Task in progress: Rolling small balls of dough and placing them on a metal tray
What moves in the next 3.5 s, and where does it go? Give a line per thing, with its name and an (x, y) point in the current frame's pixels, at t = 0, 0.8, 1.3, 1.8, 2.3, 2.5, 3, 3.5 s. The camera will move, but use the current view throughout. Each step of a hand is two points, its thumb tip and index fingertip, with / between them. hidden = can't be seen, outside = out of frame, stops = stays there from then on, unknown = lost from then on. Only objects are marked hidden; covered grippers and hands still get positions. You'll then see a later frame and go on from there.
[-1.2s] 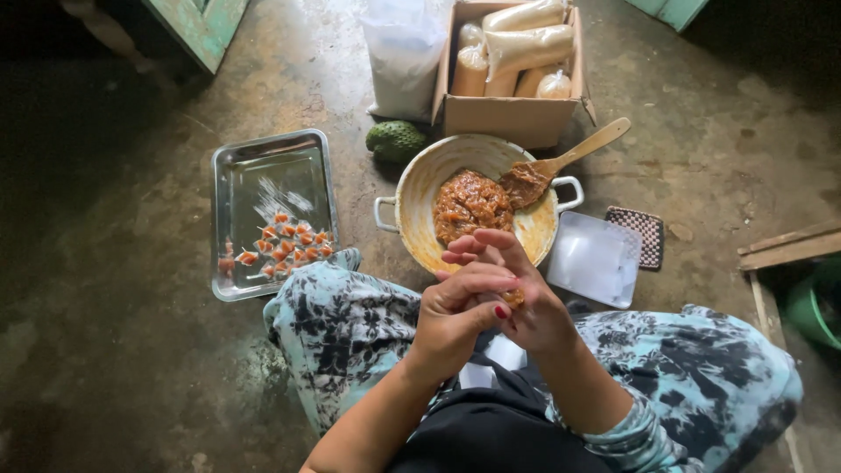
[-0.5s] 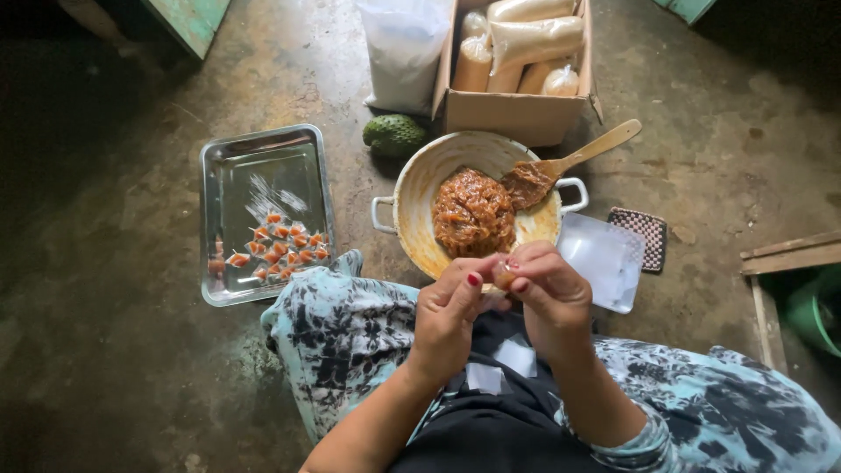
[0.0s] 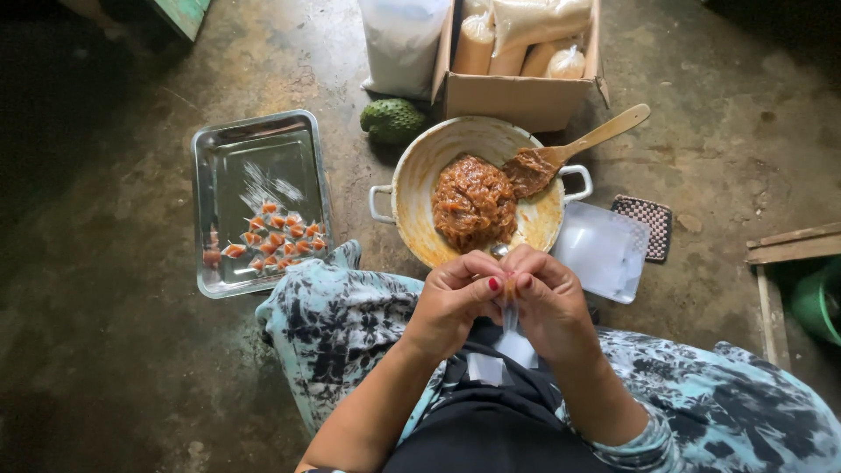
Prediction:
small orange dough ball in clear wrapper: (509, 285) (499, 268) (500, 269) (511, 272) (503, 269) (505, 270) (505, 273) (500, 276)
left hand: (498, 277)/(502, 274) (485, 265)/(493, 254) (490, 276)/(494, 262) (502, 282)/(504, 268) (481, 270)/(491, 257) (501, 277)/(500, 259) (502, 279)/(502, 264) (478, 269)/(485, 254)
right hand: (523, 275)/(518, 283) (507, 282)/(507, 256) (517, 284)/(510, 263) (523, 282)/(517, 269) (524, 262)/(512, 259) (520, 272)/(514, 265) (541, 266)/(518, 249) (520, 270)/(508, 264)

